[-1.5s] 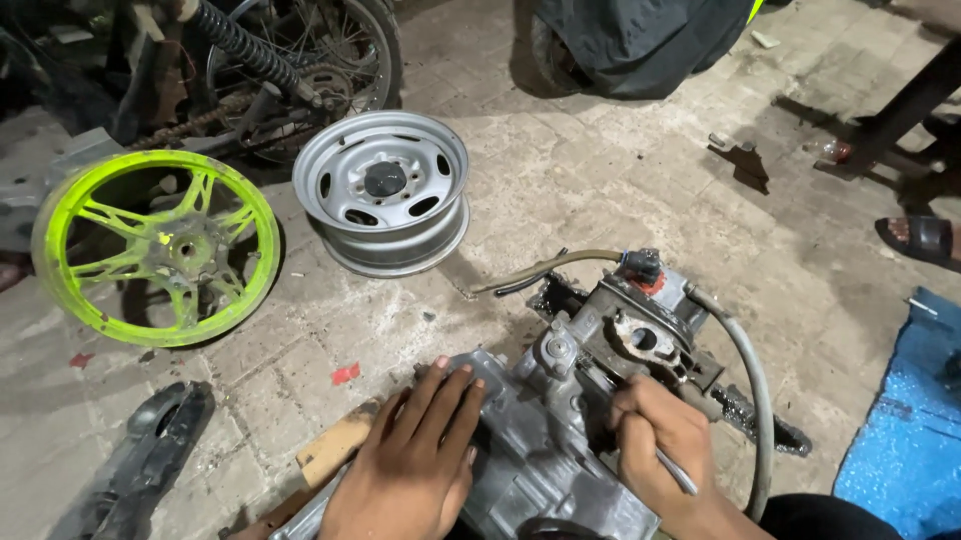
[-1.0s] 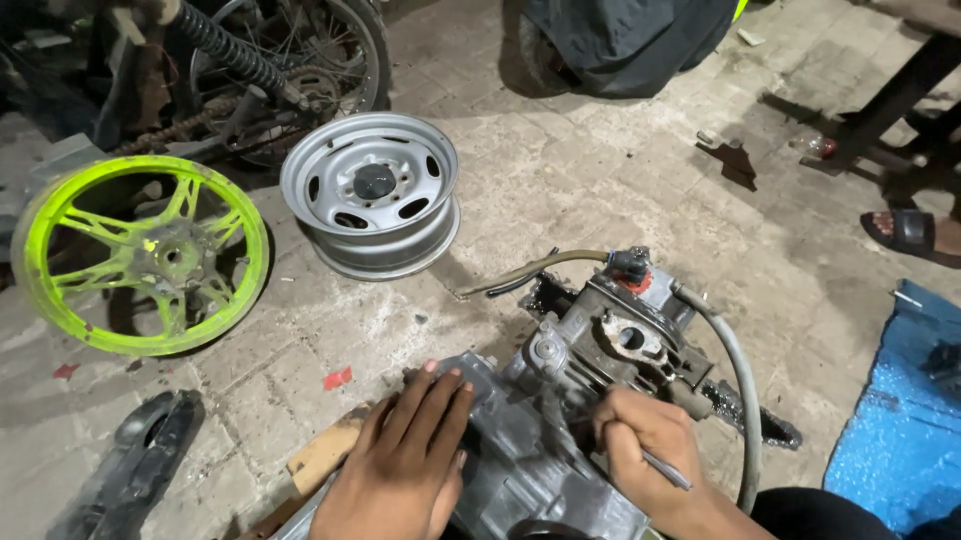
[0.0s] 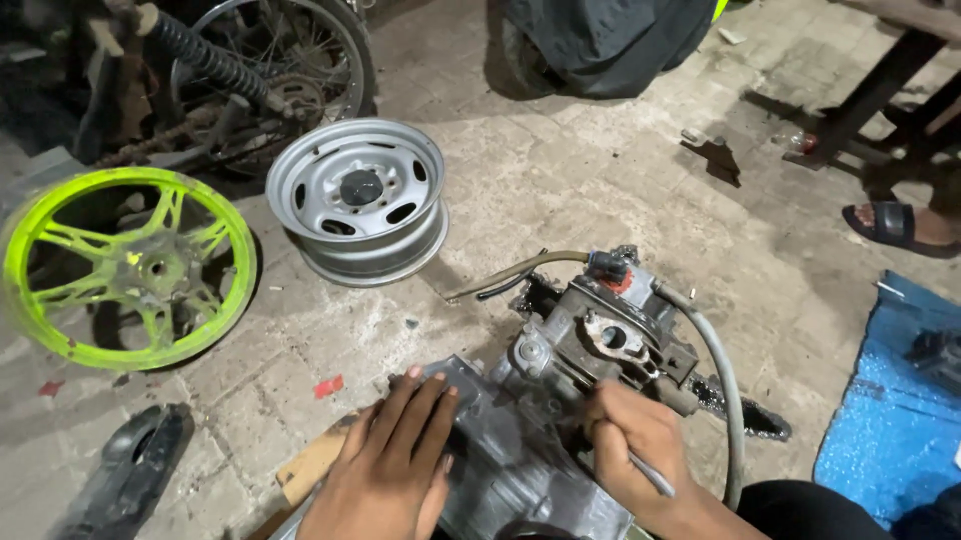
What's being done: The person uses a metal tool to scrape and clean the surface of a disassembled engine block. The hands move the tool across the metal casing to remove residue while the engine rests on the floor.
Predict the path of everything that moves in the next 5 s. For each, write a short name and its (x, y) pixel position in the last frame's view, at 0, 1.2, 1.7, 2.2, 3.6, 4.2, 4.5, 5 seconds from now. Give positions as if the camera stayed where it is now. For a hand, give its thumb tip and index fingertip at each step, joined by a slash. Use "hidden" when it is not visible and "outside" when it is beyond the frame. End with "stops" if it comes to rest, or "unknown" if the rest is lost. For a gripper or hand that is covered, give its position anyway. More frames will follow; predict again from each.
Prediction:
thin metal scraping tool: (634, 459) (680, 449) (701, 464) (710, 530) (606, 446) (615, 426) (714, 376) (674, 418)
gray metal engine block: (515, 434) (498, 451) (492, 461) (490, 466) (497, 459) (492, 455) (505, 453) (506, 457)
left hand: (449, 475)/(451, 401) (439, 471)/(433, 402) (518, 402)/(509, 327) (525, 376)/(512, 332) (515, 399)/(505, 312) (516, 387)/(504, 312) (510, 378)/(520, 317) (493, 421)/(508, 345)
right hand: (607, 427)/(593, 443) (630, 408)/(629, 410) (667, 459)/(662, 451) (661, 514)/(659, 499) (587, 428)/(588, 439) (596, 425)/(601, 412) (681, 370)/(695, 361) (628, 398)/(620, 388)

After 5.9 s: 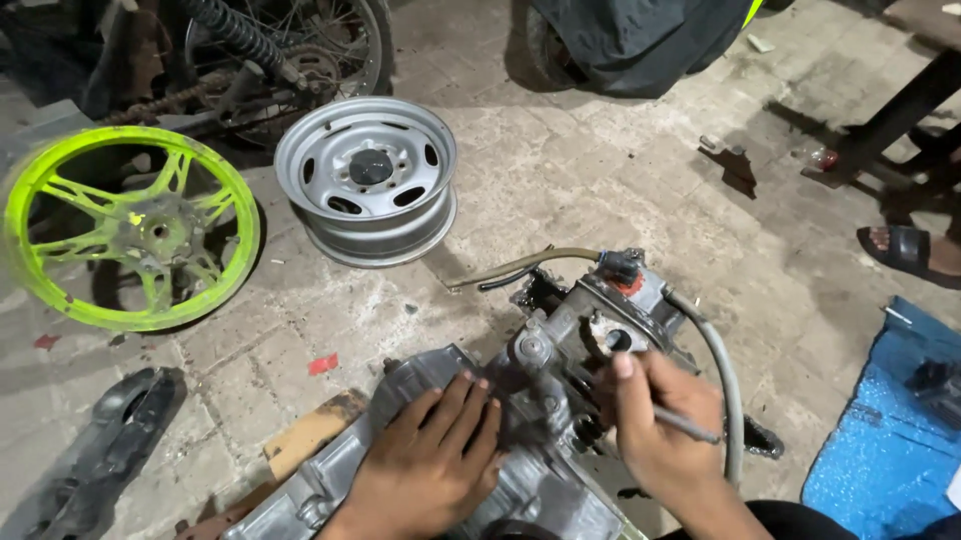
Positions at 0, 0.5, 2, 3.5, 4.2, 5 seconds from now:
thin metal scraping tool: (658, 413) (620, 410) (646, 413) (624, 419) (614, 391) (625, 384)
left hand: (499, 457)/(487, 402) (501, 456)/(487, 407) (500, 458)/(487, 412) (504, 458)/(488, 414) (509, 461)/(492, 410) (504, 458)/(484, 424)
right hand: (611, 365)/(612, 406) (587, 365)/(596, 412) (601, 361)/(611, 408) (587, 365)/(588, 402) (574, 342)/(598, 392) (578, 333)/(595, 383)

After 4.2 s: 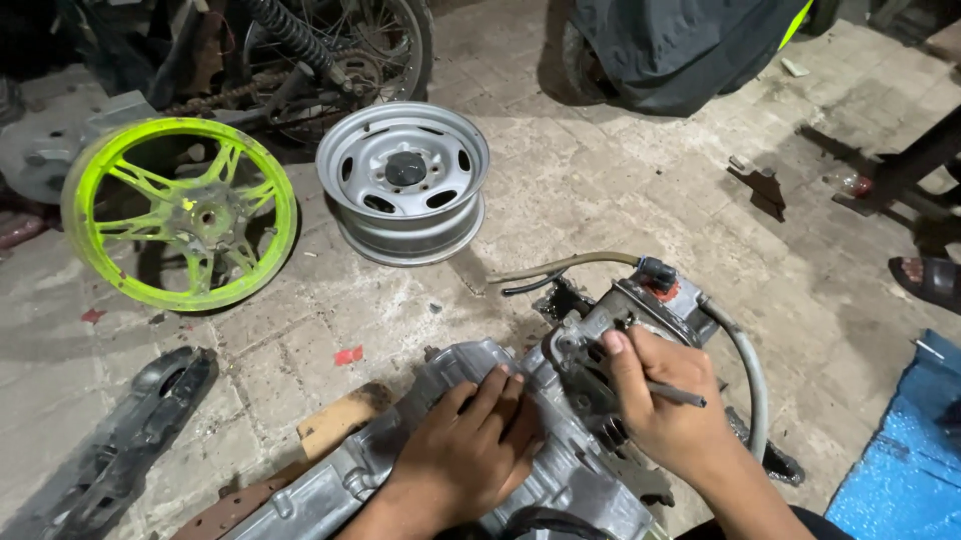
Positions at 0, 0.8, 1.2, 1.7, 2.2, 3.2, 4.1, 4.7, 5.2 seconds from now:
thin metal scraping tool: (646, 386) (657, 381) (626, 381) (629, 335) (665, 343) (660, 343) (660, 354) (663, 347) (661, 373)
right hand: (609, 338)/(630, 386) (612, 330)/(626, 379) (599, 325)/(616, 371) (603, 303)/(626, 337) (619, 347)/(630, 347) (611, 327)/(635, 347) (603, 343)/(641, 359) (614, 339)/(647, 354) (610, 373)/(642, 380)

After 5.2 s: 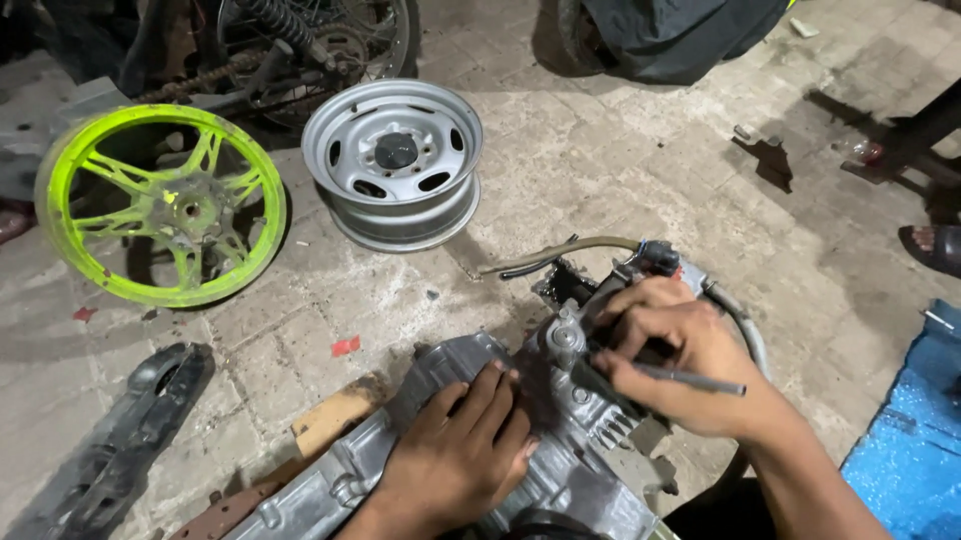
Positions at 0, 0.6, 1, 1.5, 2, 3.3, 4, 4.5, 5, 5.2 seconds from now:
thin metal scraping tool: (664, 372) (662, 374) (660, 373) (658, 370) (664, 364) (661, 378) (666, 375) (655, 348) (673, 354) (756, 348)
right hand: (608, 372)/(643, 380) (605, 376)/(631, 383) (612, 382)/(638, 386) (599, 370)/(634, 376) (608, 352)/(643, 362) (605, 390)/(640, 399) (604, 374)/(651, 386) (595, 370)/(624, 374) (612, 368)/(648, 386) (687, 319)/(704, 348)

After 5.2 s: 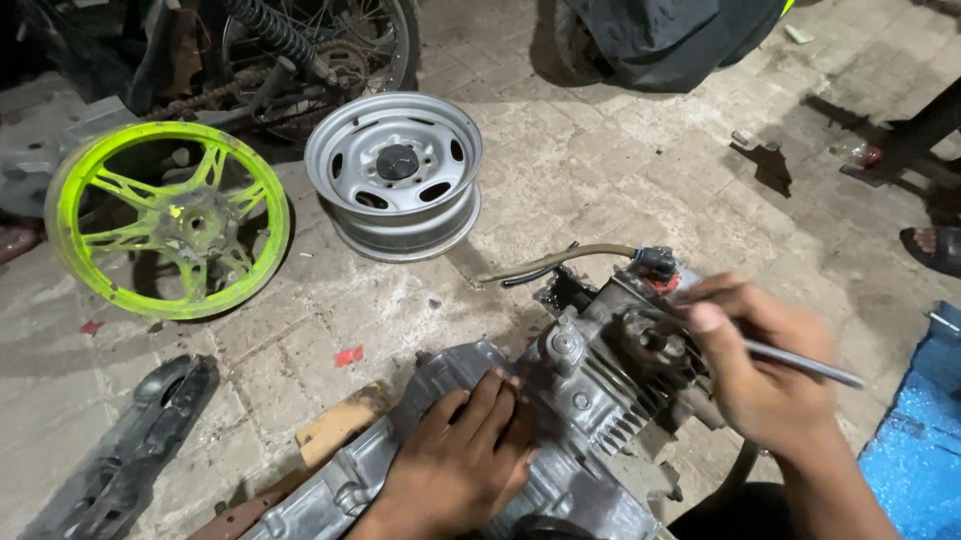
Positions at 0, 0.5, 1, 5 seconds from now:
thin metal scraping tool: (751, 347) (682, 428) (662, 461) (712, 435)
left hand: (534, 450)/(520, 408) (528, 450)/(519, 403) (531, 449)/(519, 402) outside/(629, 505)
right hand: (684, 319)/(701, 348) (641, 405)/(641, 413) (639, 446)/(640, 447) (673, 398)/(690, 428)

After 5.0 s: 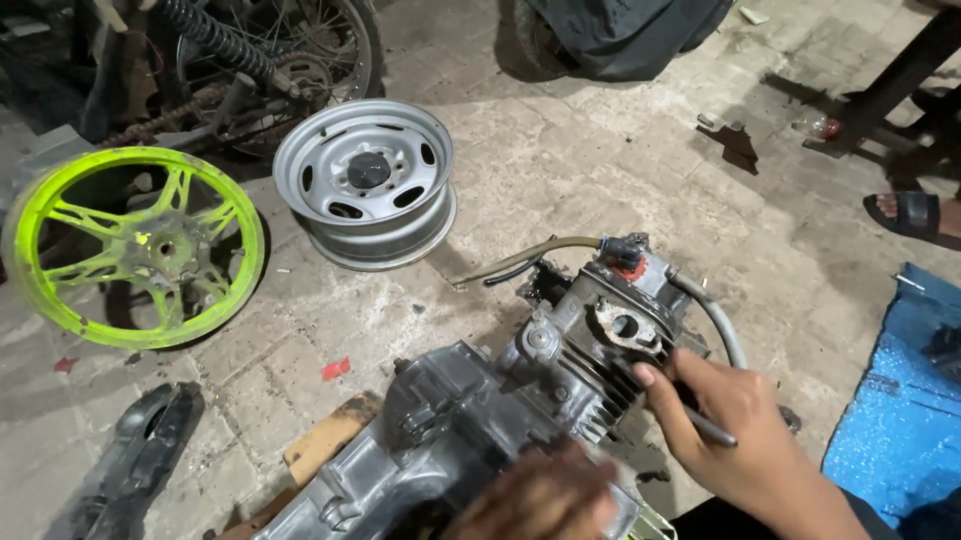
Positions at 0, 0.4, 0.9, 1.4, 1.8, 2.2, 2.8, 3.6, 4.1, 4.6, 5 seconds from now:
thin metal scraping tool: (685, 411) (689, 408) (674, 406) (709, 417) (705, 421) (689, 412) (722, 405) (702, 428) (678, 469) (700, 471) (693, 465)
left hand: (603, 524)/(609, 488) (555, 500)/(572, 450) (556, 502)/(574, 454) (555, 500)/(575, 450) (553, 501)/(572, 448) (554, 507)/(574, 452) (553, 502)/(573, 457) (551, 500)/(566, 454) (541, 504)/(563, 457) (542, 495)/(563, 452) (538, 490)/(563, 445)
right hand: (645, 379)/(664, 407) (648, 368)/(669, 410) (629, 378)/(655, 403) (665, 369)/(683, 418) (652, 374)/(663, 408) (642, 365)/(651, 413) (675, 360)/(658, 412) (654, 393)/(669, 432) (635, 421)/(653, 452) (654, 427)/(679, 477) (650, 424)/(678, 467)

